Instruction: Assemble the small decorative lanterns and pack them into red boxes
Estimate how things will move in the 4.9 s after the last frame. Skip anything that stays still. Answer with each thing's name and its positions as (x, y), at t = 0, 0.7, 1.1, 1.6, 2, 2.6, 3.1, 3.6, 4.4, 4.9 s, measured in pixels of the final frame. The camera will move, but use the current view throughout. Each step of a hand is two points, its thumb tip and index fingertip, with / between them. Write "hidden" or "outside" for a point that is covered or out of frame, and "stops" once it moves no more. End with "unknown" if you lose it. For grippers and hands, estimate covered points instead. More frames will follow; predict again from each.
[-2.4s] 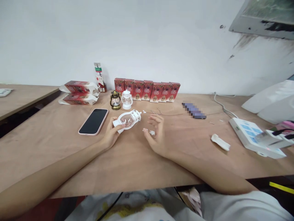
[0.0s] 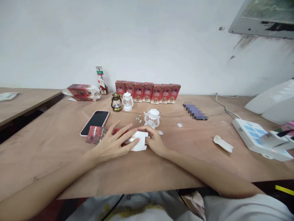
white plastic lantern: (153, 118) (153, 118) (153, 118) (153, 118) (153, 118) (153, 118) (153, 118) (153, 118) (151, 119) (124, 113)
red cardboard lantern box: (115, 138) (117, 137) (116, 137) (114, 136) (113, 137) (113, 141) (117, 141) (129, 128) (125, 133) (131, 140)
left hand: (130, 143)/(137, 141) (128, 141)/(139, 141) (130, 144)/(135, 138) (131, 143)/(130, 132) (130, 143)/(131, 132) (131, 152)/(133, 144) (133, 157)/(133, 150) (130, 150)/(117, 120) (127, 137)/(110, 119) (133, 143)/(122, 122)
right hand: (141, 138)/(137, 132) (140, 132)/(139, 130) (136, 138)/(136, 128) (137, 137)/(136, 128) (143, 134)/(137, 128) (138, 148)/(139, 144) (134, 153)/(133, 133) (133, 151)/(125, 148) (148, 123)/(152, 107) (129, 123)/(143, 74)

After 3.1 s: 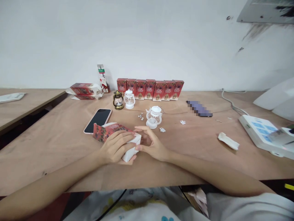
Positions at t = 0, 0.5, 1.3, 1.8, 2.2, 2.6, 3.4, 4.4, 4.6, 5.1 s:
white plastic lantern: (154, 117) (154, 117) (152, 116) (122, 109) (131, 108) (131, 114) (130, 119) hidden hidden hidden
red cardboard lantern box: (118, 138) (130, 124) (127, 130) (135, 137) (133, 132) (135, 135) (134, 134) (134, 133) stops
left hand: (135, 154)/(135, 147) (132, 147)/(118, 117) (129, 134)/(112, 117) (135, 140)/(123, 120) (134, 140)/(118, 121) (135, 142)/(123, 124) (135, 142)/(117, 116) (135, 141)/(129, 118) (135, 141)/(128, 117) (136, 139)/(133, 125)
right hand: (136, 150)/(135, 130) (135, 148)/(127, 145) (150, 120)/(154, 104) (128, 120)/(143, 69) (132, 116)/(130, 91) (134, 122)/(131, 101) (137, 122)/(129, 102) (132, 118)/(120, 111) (131, 117)/(119, 114) (137, 130)/(120, 112)

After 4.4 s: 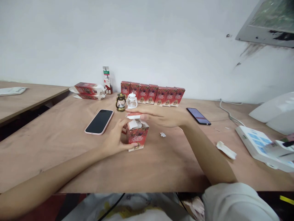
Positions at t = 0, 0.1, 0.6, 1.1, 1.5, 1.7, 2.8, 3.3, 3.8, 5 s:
red cardboard lantern box: (137, 135) (137, 135) (138, 133) (188, 99) (177, 102) (174, 103) (179, 101) stops
white plastic lantern: (132, 102) (132, 102) (132, 102) (132, 102) (132, 102) (132, 102) (159, 96) (186, 114) (156, 115) (145, 131)
left hand: (136, 144)/(133, 120) (137, 144)/(132, 119) (137, 142)/(135, 127) (135, 146)/(135, 130) (135, 145)/(135, 130) (135, 145)/(135, 130) (140, 132)/(139, 126) (144, 123)/(144, 124) (131, 116)/(127, 118) (144, 137)/(142, 135)
right hand: (137, 120)/(126, 113) (136, 120)/(124, 116) (140, 133)/(125, 114) (188, 102)/(188, 90) (181, 103)/(184, 89) (168, 97)/(170, 85) (155, 101)/(158, 99) (183, 114)/(183, 116) (146, 120)/(150, 112) (144, 132)/(140, 122)

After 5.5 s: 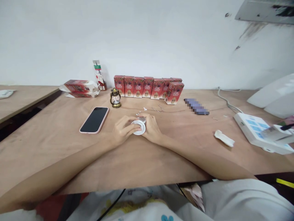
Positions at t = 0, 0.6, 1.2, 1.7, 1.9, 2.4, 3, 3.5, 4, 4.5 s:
white plastic lantern: (139, 125) (147, 116) (151, 112) (150, 116) stops
left hand: (139, 129)/(139, 128) (132, 115)/(132, 113) (138, 110)/(137, 113) (151, 115)/(149, 116) (150, 116)/(148, 117) (143, 107)/(142, 109) (140, 104)/(139, 105) (148, 113)/(146, 113) (149, 114)/(146, 113) (147, 115)/(146, 115)
right hand: (134, 128)/(137, 118) (145, 119)/(145, 111) (151, 115)/(148, 109) (146, 117)/(145, 112) (146, 117)/(145, 112) (148, 115)/(148, 110) (149, 116)/(147, 111) stops

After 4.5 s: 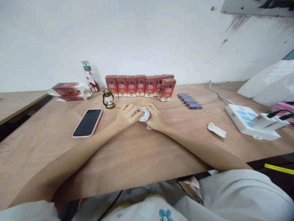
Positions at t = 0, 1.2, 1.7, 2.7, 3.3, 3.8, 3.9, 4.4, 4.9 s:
white plastic lantern: (144, 114) (147, 108) (145, 112) (145, 112) (145, 112) (145, 111) (145, 111) (146, 111) (143, 113)
left hand: (141, 115)/(140, 115) (142, 115)/(142, 115) (144, 116)/(140, 115) (144, 116)/(141, 116) (144, 115)/(141, 115) (144, 113)/(142, 109) (144, 114)/(143, 111) (143, 113)/(143, 115) (148, 114)/(141, 111)
right hand: (142, 116)/(139, 111) (144, 112)/(145, 107) (142, 114)/(142, 109) stops

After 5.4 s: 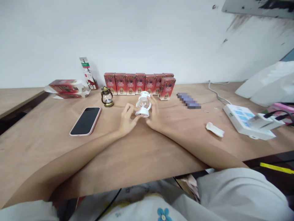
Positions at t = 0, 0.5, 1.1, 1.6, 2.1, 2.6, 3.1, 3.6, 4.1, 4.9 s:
white plastic lantern: (144, 105) (144, 106) (144, 106) (142, 105) (145, 108) (157, 101) (152, 103) (150, 104) (149, 104) (147, 106)
left hand: (143, 114)/(140, 111) (142, 119)/(143, 117) (143, 120)/(143, 118) (142, 118)/(142, 115) (143, 117)/(142, 110) (137, 104)/(138, 105) (135, 108)/(136, 111) (132, 108)/(134, 111) (131, 109)/(132, 110) (144, 101)/(144, 99)
right hand: (142, 113)/(145, 99) (143, 118)/(142, 106) (142, 116)/(143, 109) (146, 120)/(144, 105) (141, 117)/(146, 104) (151, 104)/(158, 95) (145, 107)/(150, 98) (144, 108)/(149, 98) (143, 108)/(148, 101) (141, 111)/(145, 102)

